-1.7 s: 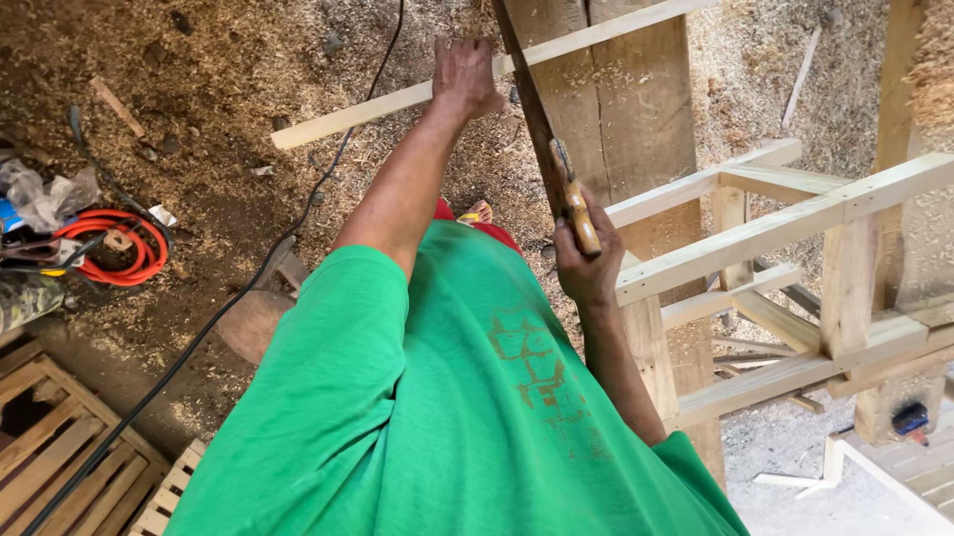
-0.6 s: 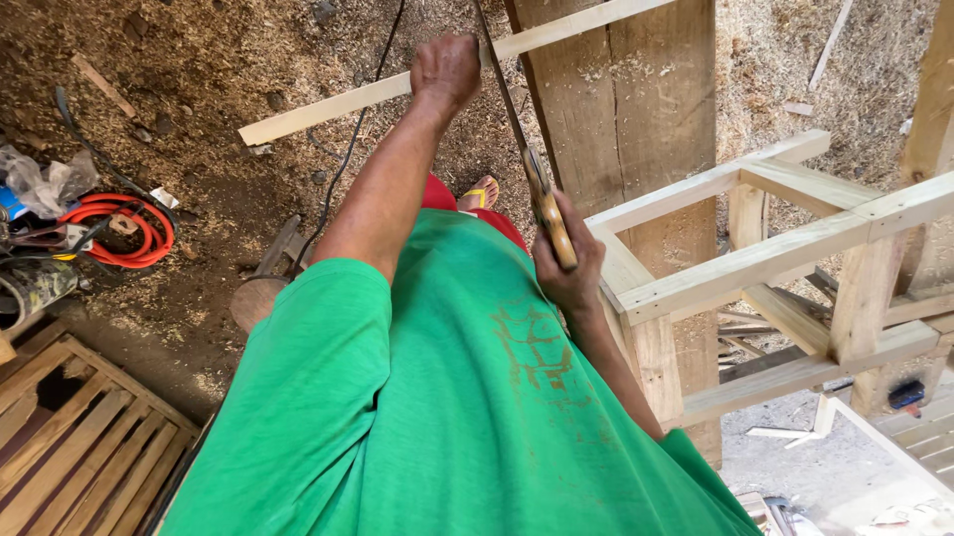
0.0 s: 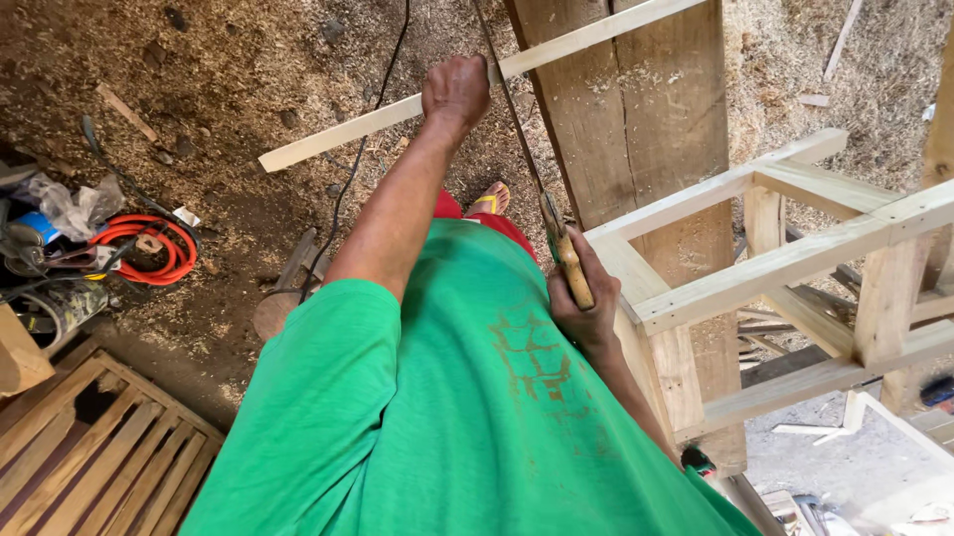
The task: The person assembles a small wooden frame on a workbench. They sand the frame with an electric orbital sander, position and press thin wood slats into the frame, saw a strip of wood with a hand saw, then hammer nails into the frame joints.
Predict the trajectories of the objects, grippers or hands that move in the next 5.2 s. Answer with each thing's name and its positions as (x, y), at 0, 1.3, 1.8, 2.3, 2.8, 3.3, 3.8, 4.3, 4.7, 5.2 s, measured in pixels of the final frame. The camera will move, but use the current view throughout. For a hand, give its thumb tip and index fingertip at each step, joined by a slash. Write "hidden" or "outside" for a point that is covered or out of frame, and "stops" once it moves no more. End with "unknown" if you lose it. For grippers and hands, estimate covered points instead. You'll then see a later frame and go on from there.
hand saw with wooden handle: (538, 179) (506, 85) (507, 83) (503, 77) (501, 76) (499, 76) (510, 99) (537, 182) (508, 149) (692, 154)
short pale wood strip: (376, 121) (374, 121) (376, 123) (377, 129) (380, 127) (382, 133) (385, 137) (381, 130) (351, 154) (473, 143)
long pale wood strip: (604, 30) (592, 38) (589, 43) (596, 45) (607, 36) (601, 41) (600, 45) (589, 46) (576, 45) (576, 45)
left hand: (466, 68)/(474, 80) (477, 74)/(476, 75) (471, 77)/(477, 82) (472, 85)/(476, 93) (478, 87)/(479, 89) (475, 82)/(478, 87) (479, 87)/(483, 87) (470, 82)/(473, 89) (453, 104)/(450, 89) (585, 106)/(572, 101)
right hand: (557, 257)/(566, 217) (521, 166)/(532, 125) (520, 166)/(532, 126) (518, 158)/(532, 118) (515, 155)/(526, 115) (512, 149)/(525, 111) (527, 180)/(535, 139) (555, 257)/(562, 213) (537, 229)/(542, 189) (605, 179)/(664, 163)

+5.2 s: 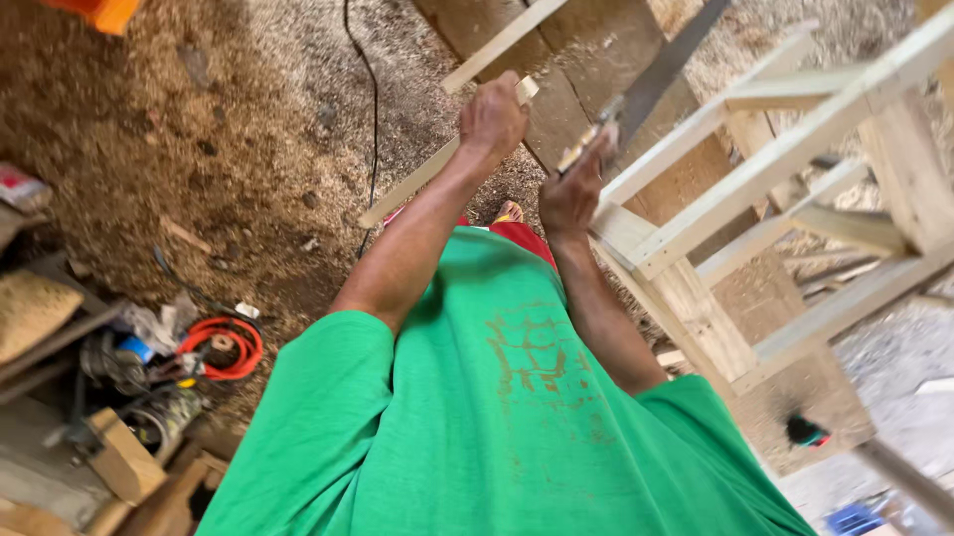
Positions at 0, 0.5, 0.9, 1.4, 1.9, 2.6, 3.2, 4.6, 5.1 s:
hand saw with wooden handle: (641, 97) (617, 95) (608, 101) (697, 156) stops
short pale wood strip: (444, 158) (509, 105) (565, 59) (552, 71) stops
pale wood slat: hidden hidden hidden (665, 129) (690, 310) (694, 312) hidden hidden hidden
left hand: (532, 92)/(520, 92) (619, 43)/(613, 0) (579, 66)/(571, 15) (621, 112)/(619, 119) (648, 281)/(675, 264) (670, 273)/(694, 270) unknown
right hand: (568, 148)/(613, 112) (504, 153)/(571, 126) (523, 151)/(590, 122) (623, 190)/(701, 184) (677, 318)/(703, 317) (656, 291)/(658, 297) (676, 342)/(677, 347) (610, 388)/(603, 389) (620, 339)/(618, 348)

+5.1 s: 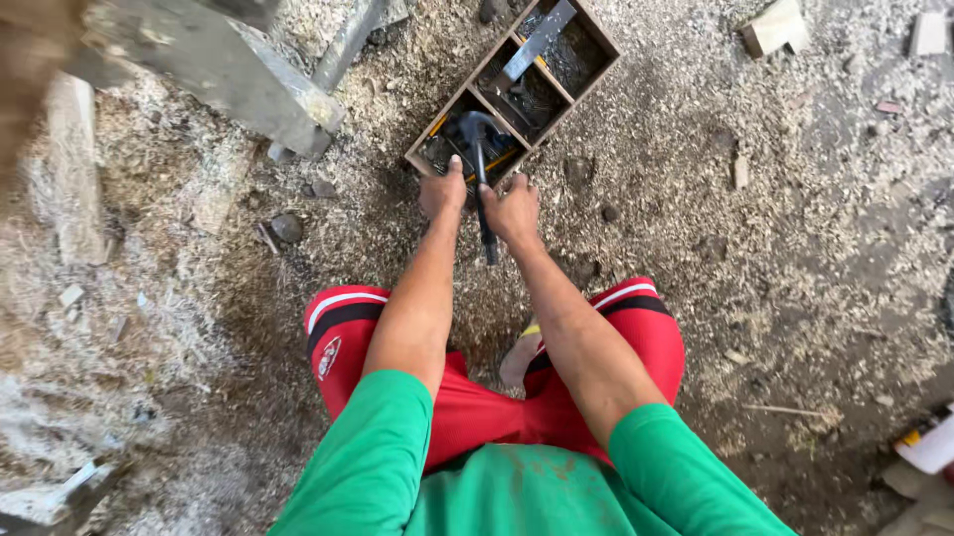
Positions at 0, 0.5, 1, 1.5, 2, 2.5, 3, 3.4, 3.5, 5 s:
wooden compartment toolbox: (513, 92) (527, 112) (717, 133) hidden hidden hidden hidden hidden hidden hidden
claw hammer with black handle: (481, 179) (515, 208) (682, 378) hidden hidden hidden hidden hidden hidden hidden
left hand: (459, 129)/(429, 170) (475, 179)/(475, 190) (509, 319)/(502, 316) outside outside/(124, 505) unknown
right hand: (470, 163)/(508, 147) (484, 182)/(496, 194) (668, 470)/(725, 439) unknown

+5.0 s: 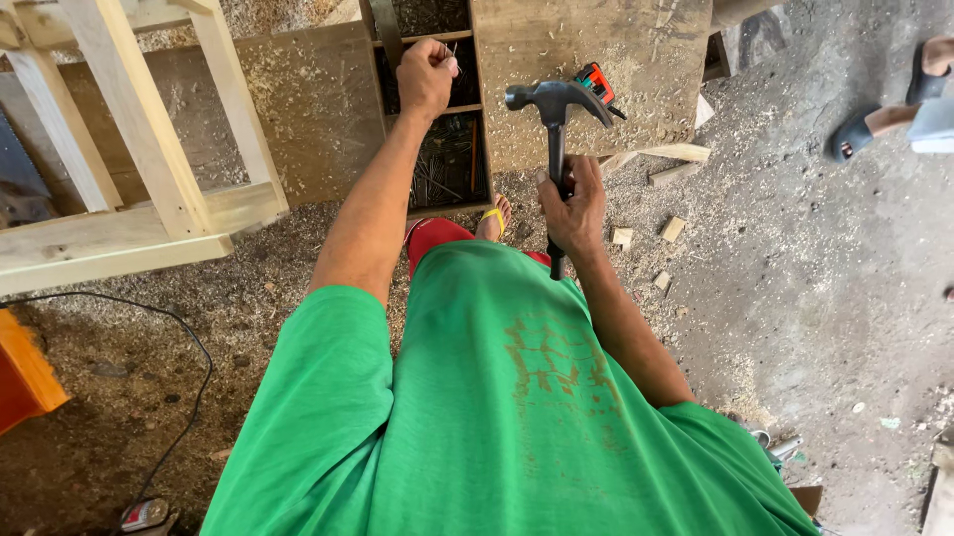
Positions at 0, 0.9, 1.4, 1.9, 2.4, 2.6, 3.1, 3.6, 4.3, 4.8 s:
pale wood slat: (113, 265) (113, 265) (113, 265) (113, 265) (113, 265) (113, 265) (113, 265) (113, 265) (89, 242) (88, 245)
claw hammer with black handle: (556, 161) (546, 159) (543, 158) (543, 134) (386, 173) (319, 210) (227, 260) (243, 289) (276, 301) (294, 284)
small metal nail: (453, 52) hidden hidden (454, 80) (385, 181) (291, 231) hidden hidden (228, 193) (226, 190)
left hand: (458, 47)/(454, 51) (458, 68)/(453, 74) (455, 66)/(448, 66) (466, 86)/(465, 88) (387, 195)/(384, 181) (301, 240)/(297, 216) (166, 229)/(184, 246) (257, 263)/(258, 258) (221, 191)/(222, 201) (221, 193)/(215, 202)
right hand: (542, 174)/(554, 173) (533, 167)/(546, 168) (531, 168)/(545, 168) (515, 147)/(525, 139) (371, 193)/(380, 197) (299, 229)/(312, 235) (191, 258)/(213, 262) (215, 294)/(233, 289) (255, 296)/(282, 302) (274, 275)/(296, 282)

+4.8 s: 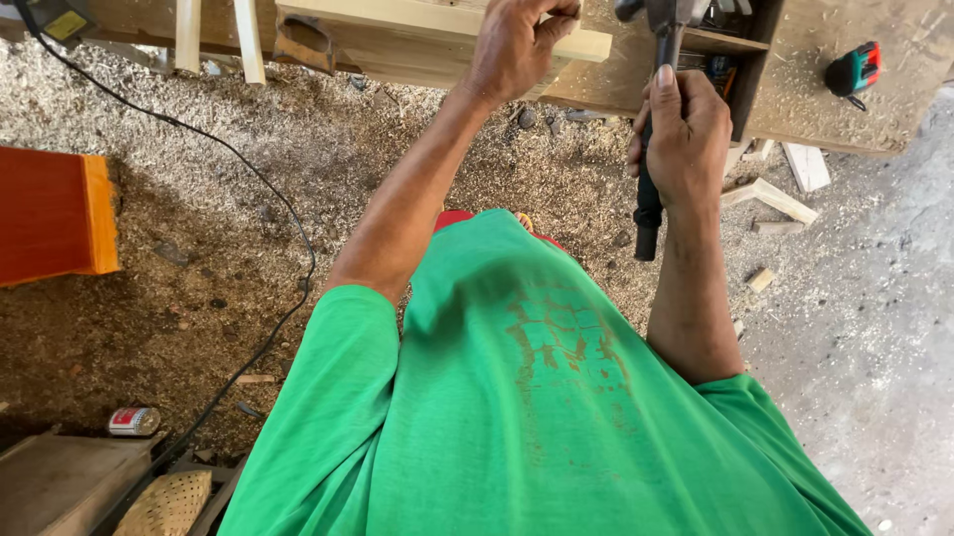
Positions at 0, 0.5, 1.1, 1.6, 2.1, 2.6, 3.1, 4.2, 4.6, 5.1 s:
claw hammer with black handle: (662, 97) (666, 106) (684, 74) (702, 63) (702, 60) (658, 65) (666, 59) (629, 70) (719, 56) (644, 65)
left hand: (574, 17)/(570, 21) (567, 17)/(568, 21) (570, 20)/(572, 23) (570, 20)/(572, 25) (564, 25)/(564, 35) (562, 30)/(559, 28) (547, 64)/(549, 31) (549, 67)/(547, 32) (548, 65)/(550, 36) (553, 65)/(557, 30)
right hand: (665, 74)/(648, 103) (671, 84)/(648, 114) (688, 77)/(667, 110) (704, 73)/(682, 109) (702, 79)/(683, 111) (659, 67)/(646, 105) (671, 58)/(652, 104) (636, 64)/(626, 100) (689, 82)/(675, 94) (646, 69)/(640, 106)

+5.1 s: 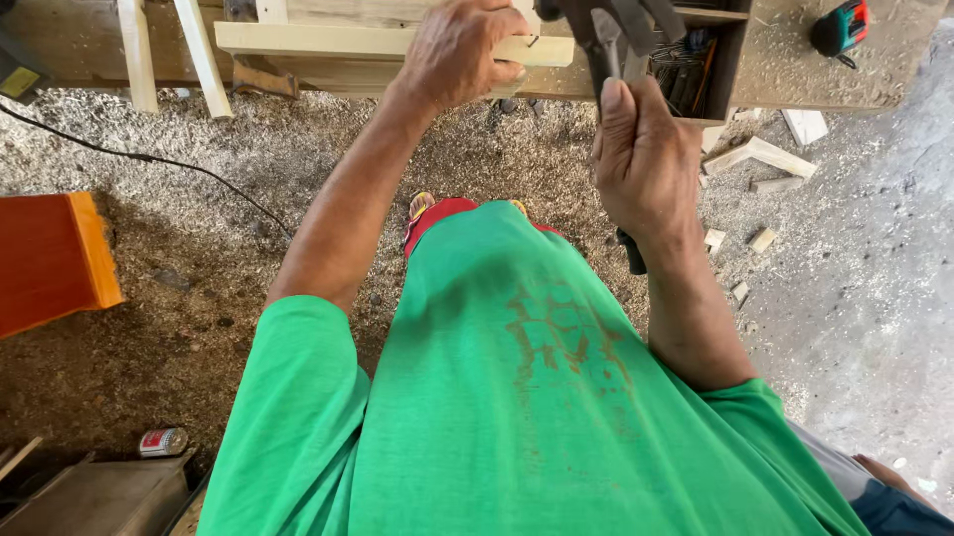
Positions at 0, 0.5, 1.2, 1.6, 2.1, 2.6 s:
claw hammer with black handle: (608, 82) (688, 81) (826, 136) (624, 65) (813, 111) (784, 79)
left hand: (520, 71)/(521, 34) (521, 72)/(520, 33) (522, 73)/(521, 33) (520, 70)/(520, 34) (521, 70)/(528, 27) (527, 69)/outside
right hand: (609, 89)/(609, 121) (686, 100)/(657, 132) (778, 151)/(727, 135) (639, 82)/(622, 124) (810, 151)/(738, 147) (790, 113)/(718, 132)

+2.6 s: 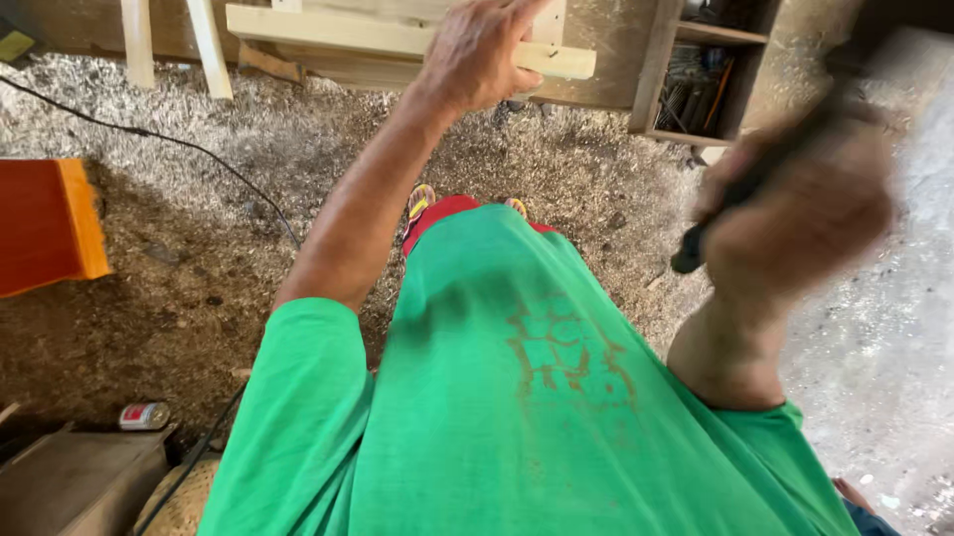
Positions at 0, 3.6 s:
pale wood slat: (410, 40) (444, 15)
claw hammer with black handle: (805, 127) (681, 30)
left hand: (541, 77)/outside (571, 12)/outside
right hand: (809, 162)/(733, 170) (632, 41)/(642, 42)

